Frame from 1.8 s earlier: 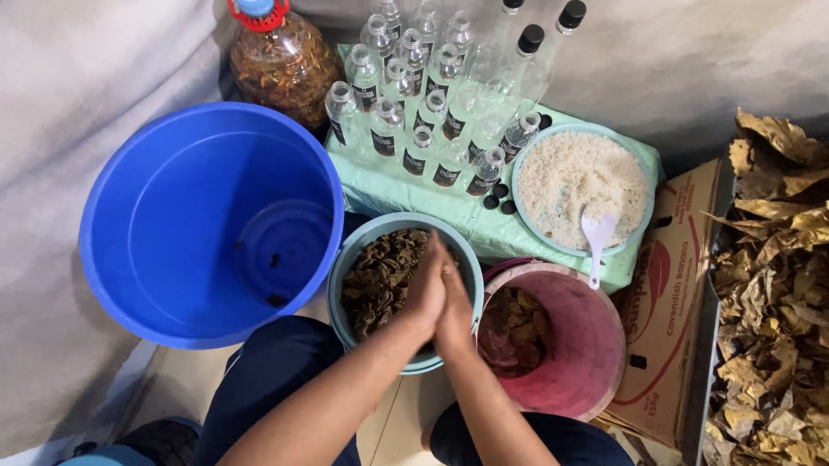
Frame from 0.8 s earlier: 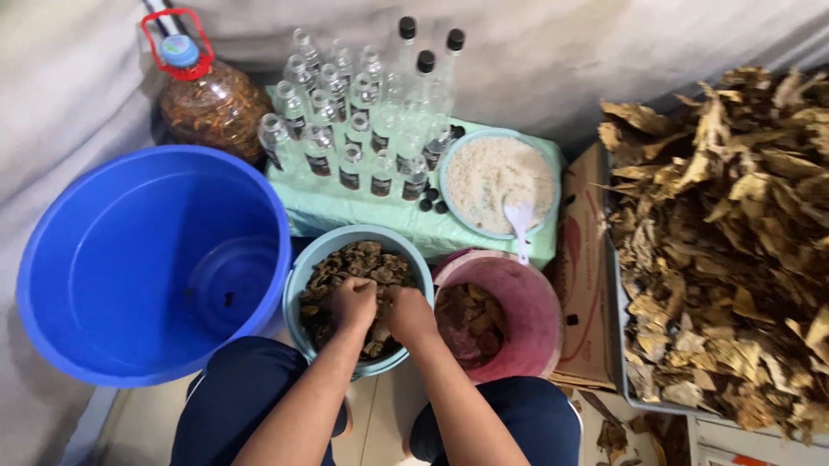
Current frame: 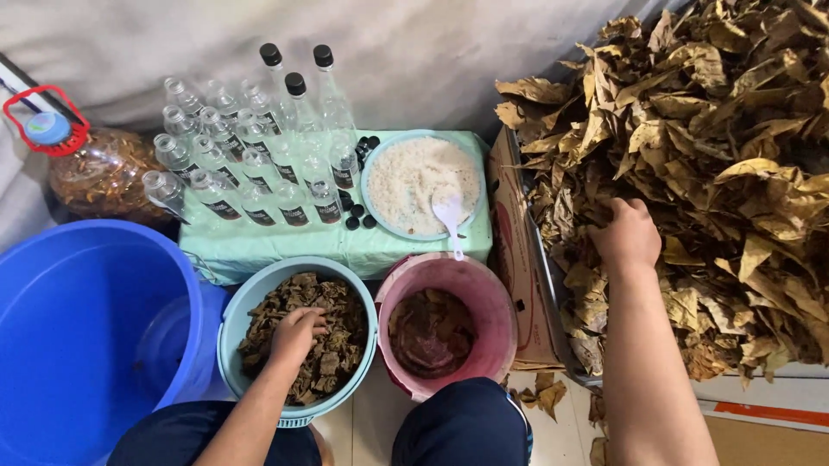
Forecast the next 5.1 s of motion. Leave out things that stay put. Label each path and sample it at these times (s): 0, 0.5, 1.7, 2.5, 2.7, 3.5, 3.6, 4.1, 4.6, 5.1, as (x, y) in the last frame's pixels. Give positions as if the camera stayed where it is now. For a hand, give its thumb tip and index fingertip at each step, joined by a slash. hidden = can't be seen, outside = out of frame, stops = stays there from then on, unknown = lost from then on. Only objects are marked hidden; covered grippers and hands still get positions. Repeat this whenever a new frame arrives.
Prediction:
second handful of dried brown leaves: hidden (622, 212) (311, 306) (310, 309) (308, 303) hidden hidden hidden hidden (303, 305)
left hand: (315, 315)/(323, 313) (318, 313)/(330, 310) (300, 282)/(322, 289) (290, 296)/(286, 302) (307, 306)/(298, 281) (281, 285)/(308, 279) (270, 287)/(291, 279) (263, 295)/(268, 284) (264, 286)/(279, 277) (293, 292)/(300, 287)
right hand: (593, 230)/(611, 209) (624, 217)/(626, 202) (301, 313)/(298, 311) (316, 305)/(303, 300) (304, 311)/(285, 310) (317, 304)/(305, 297) (308, 311)/(298, 302) (267, 327)/(264, 303) (308, 306)/(303, 286) (306, 311)/(295, 311)

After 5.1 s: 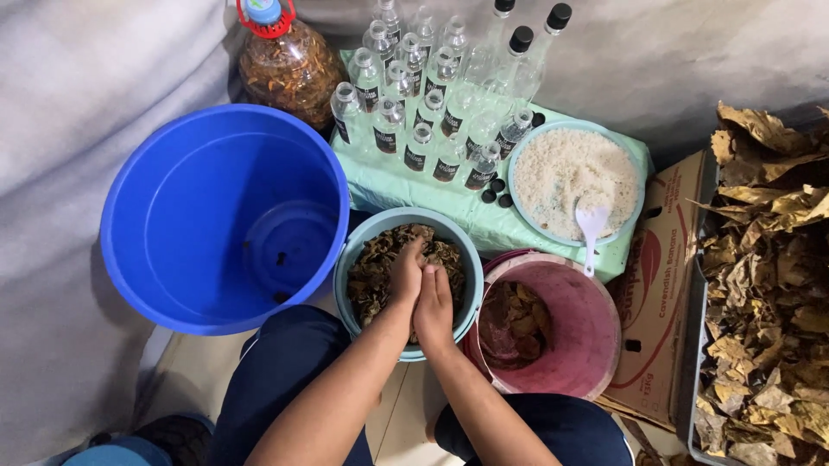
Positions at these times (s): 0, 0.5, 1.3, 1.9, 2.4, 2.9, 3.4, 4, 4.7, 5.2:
third handful of dried brown leaves: hidden hidden hidden hidden hidden (781, 332) outside (568, 239) (443, 278) (457, 289)
left hand: (421, 241)/(419, 237) (423, 261)/(431, 275) (416, 260)/(427, 286) (426, 293)/(416, 289) (438, 283)/(433, 291) (444, 279)/(442, 290) (447, 286)/(441, 288) (453, 268)/(480, 285) (430, 275)/(435, 252) (440, 269)/(462, 268)
right hand: (433, 267)/(418, 261) (441, 280)/(455, 246) (427, 267)/(438, 261) (583, 313)/(584, 308) (770, 345)/(803, 353) (761, 337)/(796, 329) outside (572, 254)/(579, 239) (437, 315)/(428, 290) (446, 299)/(454, 272)

